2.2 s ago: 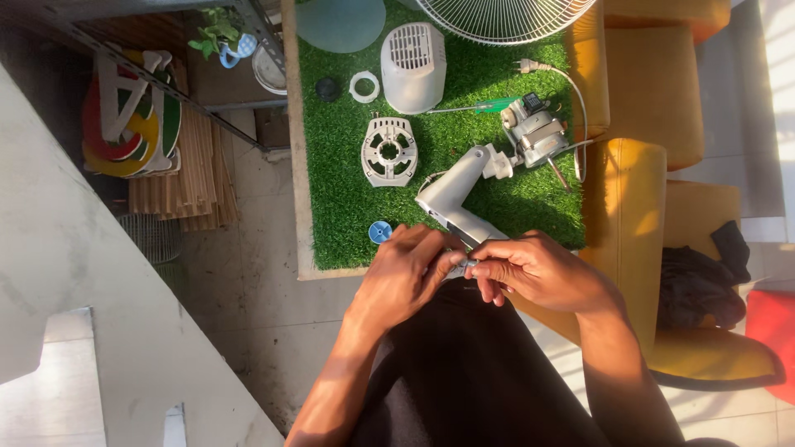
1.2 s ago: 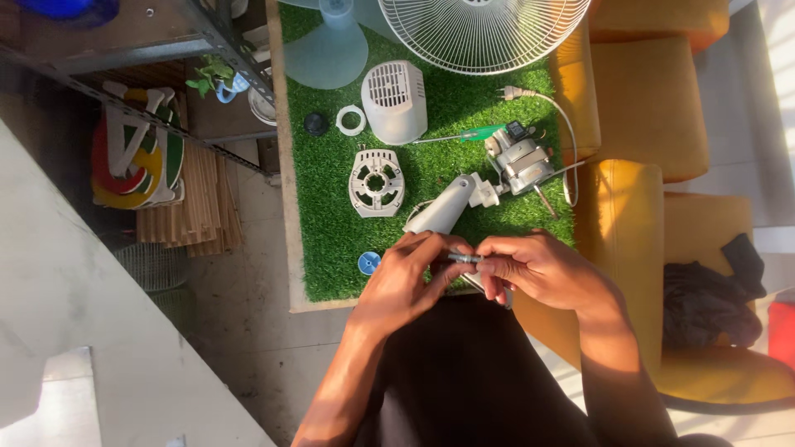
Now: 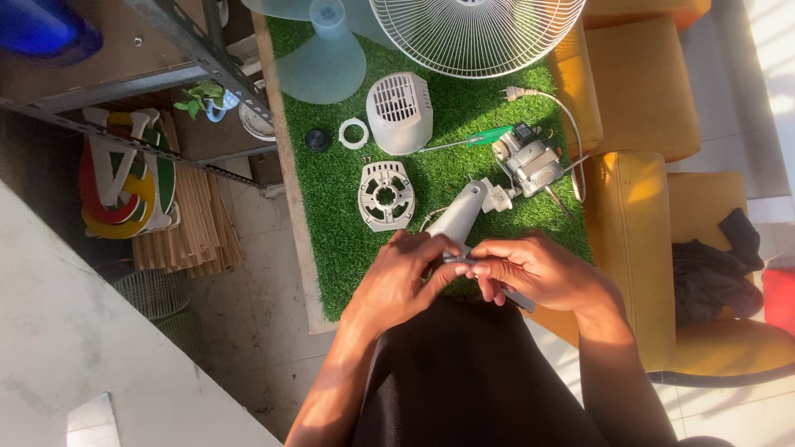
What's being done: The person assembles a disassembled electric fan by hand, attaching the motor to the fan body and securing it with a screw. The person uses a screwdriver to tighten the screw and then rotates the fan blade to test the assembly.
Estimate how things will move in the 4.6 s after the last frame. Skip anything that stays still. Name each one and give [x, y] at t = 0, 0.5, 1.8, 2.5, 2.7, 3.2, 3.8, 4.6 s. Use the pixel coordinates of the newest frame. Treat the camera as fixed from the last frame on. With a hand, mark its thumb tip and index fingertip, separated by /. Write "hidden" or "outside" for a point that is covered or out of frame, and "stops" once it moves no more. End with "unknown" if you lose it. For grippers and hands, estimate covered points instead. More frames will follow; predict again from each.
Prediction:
metal bolt: [461, 260] [463, 263] [453, 263] [454, 263] [453, 263] [454, 262] [453, 267] [446, 267]
left hand: [465, 268]/[457, 253] [460, 256]/[454, 249] [457, 268]/[448, 261] [456, 267]/[443, 267] [452, 267]/[442, 263] [453, 264]/[442, 264] [448, 257]/[436, 278] [436, 254]/[437, 269]

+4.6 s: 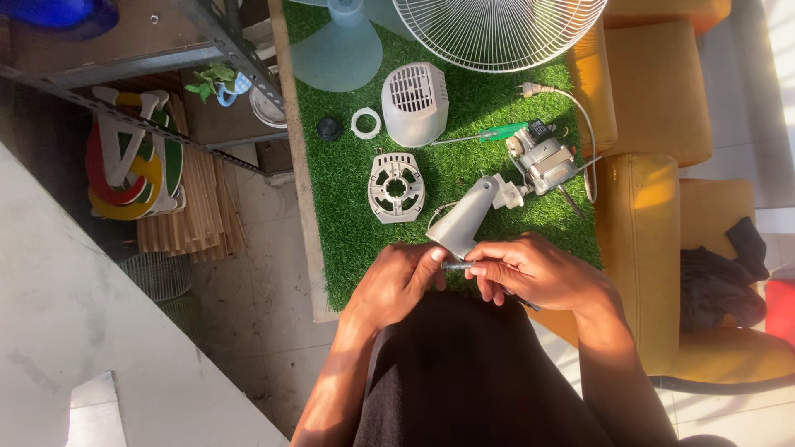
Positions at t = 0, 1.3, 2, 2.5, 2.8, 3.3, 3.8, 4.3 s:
white plastic fan body: [461, 222] [461, 222] [461, 222] [461, 222] [461, 222] [461, 222] [479, 245] [486, 244]
metal bolt: [457, 264] [388, 255] [446, 254] [450, 251] [446, 251] [510, 222] [517, 248] [518, 247]
left hand: [449, 251]/[448, 266] [376, 257]/[381, 247] [430, 252]/[434, 244] [428, 243]/[434, 233] [417, 239]/[422, 238] [382, 252]/[376, 244] [488, 222]/[477, 173] [517, 215]/[494, 170]
right hand: [475, 270]/[468, 275] [411, 266]/[409, 274] [452, 260]/[445, 266] [454, 259]/[450, 260] [462, 259]/[454, 257] [513, 230]/[510, 216] [516, 257]/[519, 246] [515, 255]/[519, 246]

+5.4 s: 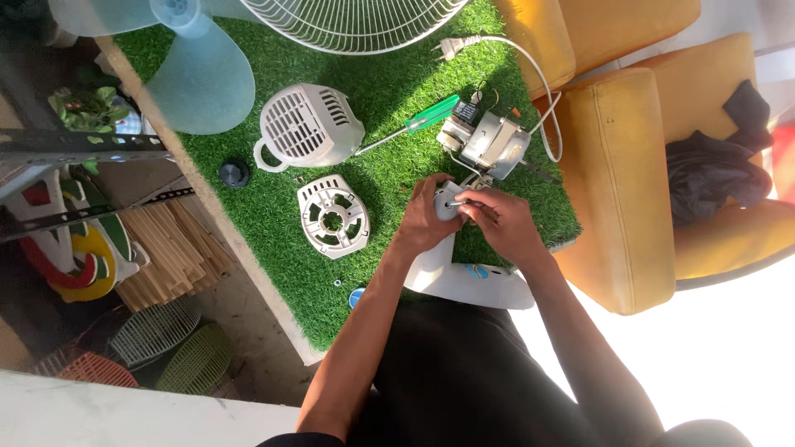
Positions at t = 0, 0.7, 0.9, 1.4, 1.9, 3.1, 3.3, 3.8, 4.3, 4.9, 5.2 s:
white plastic fan body: [442, 272] [433, 270] [431, 270] [430, 276] [434, 288] [402, 439] outside outside outside outside outside
metal fan motor: [487, 140] [487, 140] [487, 140] [487, 140] [487, 140] [482, 188] [474, 200] [453, 234] [445, 254] [456, 266] [457, 277]
left hand: [462, 220]/[447, 176] [464, 225]/[448, 175] [461, 227]/[448, 176] [460, 230]/[451, 177] [456, 214]/[453, 182] [448, 288]/[442, 229] [442, 301]/[438, 239] [433, 298]/[429, 245] [431, 299]/[418, 239] [441, 309]/[425, 253] [441, 311]/[425, 258]
right hand: [465, 209]/[460, 197] [450, 212]/[447, 201] [450, 213]/[449, 201] [451, 215]/[451, 203] [477, 204]/[480, 196] [494, 229]/[495, 152] [484, 240]/[483, 164] [458, 266]/[458, 203] [454, 283]/[445, 226] [468, 300]/[461, 238] [470, 307]/[463, 256]

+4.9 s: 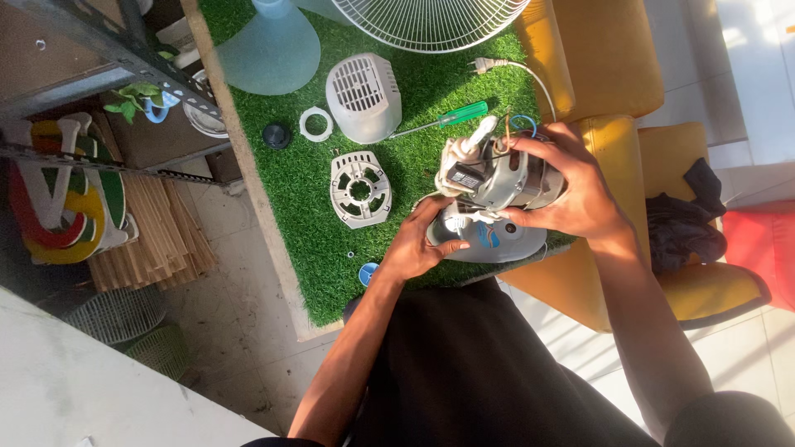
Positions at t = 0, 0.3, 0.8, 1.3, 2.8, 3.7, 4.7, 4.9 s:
white plastic fan body: [484, 242] [486, 245] [479, 247] [472, 250] [480, 240] [472, 213] stops
metal fan motor: [502, 175] [502, 183] [496, 197] [491, 212] [471, 303] [479, 263] [507, 249] [507, 248]
left hand: [467, 251]/[456, 200] [468, 252]/[457, 203] [465, 245]/[457, 203] [453, 247]/[453, 217] [445, 269]/[456, 237] [447, 272]/[444, 228] [461, 258]/[448, 219] [461, 257]/[448, 221]
right hand: [505, 216]/[511, 144] [506, 223]/[513, 156] [500, 234]/[502, 170] [500, 248]/[500, 191] [491, 349]/[468, 300] [518, 295]/[479, 246] [550, 271]/[511, 227] [548, 276]/[511, 220]

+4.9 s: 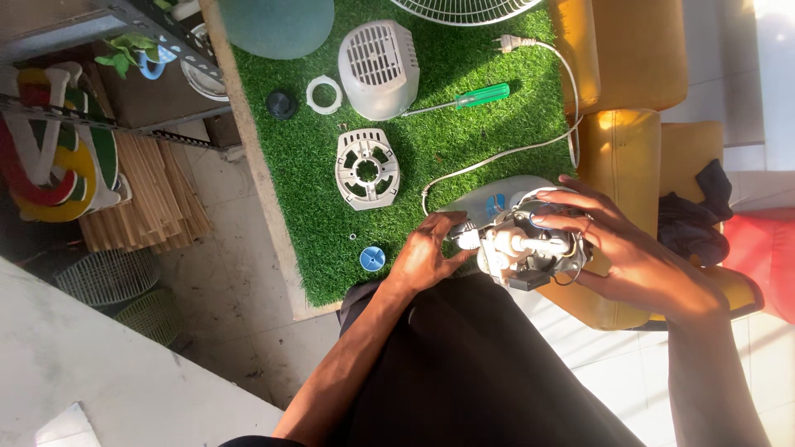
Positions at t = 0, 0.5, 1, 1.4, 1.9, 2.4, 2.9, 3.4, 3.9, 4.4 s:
white plastic fan body: [487, 204] [487, 201] [502, 190] [509, 187] [530, 194] [489, 239] [485, 232] [525, 238] [534, 233] [515, 219]
metal fan motor: [529, 251] [537, 243] [503, 247] [501, 246] [474, 248] [488, 238] [478, 253] [530, 269] [535, 258] [529, 245]
left hand: [473, 252]/[462, 213] [470, 251]/[462, 216] [467, 253]/[462, 219] [465, 247]/[464, 227] [401, 220]/[418, 202] [455, 241]/[447, 197] [457, 239]/[442, 202] [502, 247]/[493, 217] [514, 245]/[499, 211] [492, 233]/[476, 207]
right hand: [568, 282]/[537, 222] [566, 282]/[557, 186] [527, 289]/[509, 203] [520, 283]/[503, 200] [494, 287]/[480, 203] [512, 281]/[495, 187] [504, 276]/[490, 215] [552, 283]/[538, 237] [554, 271]/[544, 225] [544, 261]/[537, 207]

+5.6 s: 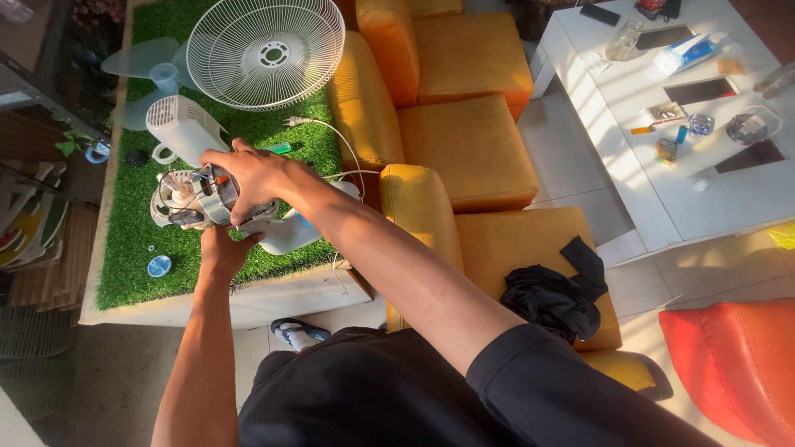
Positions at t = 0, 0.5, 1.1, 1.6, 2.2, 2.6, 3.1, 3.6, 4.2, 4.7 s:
white plastic fan body: [292, 231] [290, 233] [286, 234] [287, 236] [318, 249] [327, 254] [332, 251] [331, 254] [324, 254] [321, 254]
metal fan motor: [201, 197] [206, 208] [209, 215] [210, 229] [250, 253] [263, 259] [262, 258] [256, 256] [249, 252] [245, 251]
left hand: [263, 238]/[244, 209] [264, 240]/[235, 204] [264, 241]/[235, 210] [267, 237]/[228, 208] [299, 258]/[261, 230] [309, 264]/[271, 240] [309, 267]/[276, 244] [304, 267]/[276, 241] [296, 264]/[266, 236] [293, 262]/[270, 238]
right hand: [246, 224]/[207, 164] [246, 239]/[201, 176] [249, 243]/[196, 178] [259, 257]/[196, 192] [297, 273]/[232, 217] [308, 283]/[243, 225] [309, 285]/[241, 222] [302, 284]/[239, 221] [292, 284]/[233, 215] [286, 282]/[230, 215]

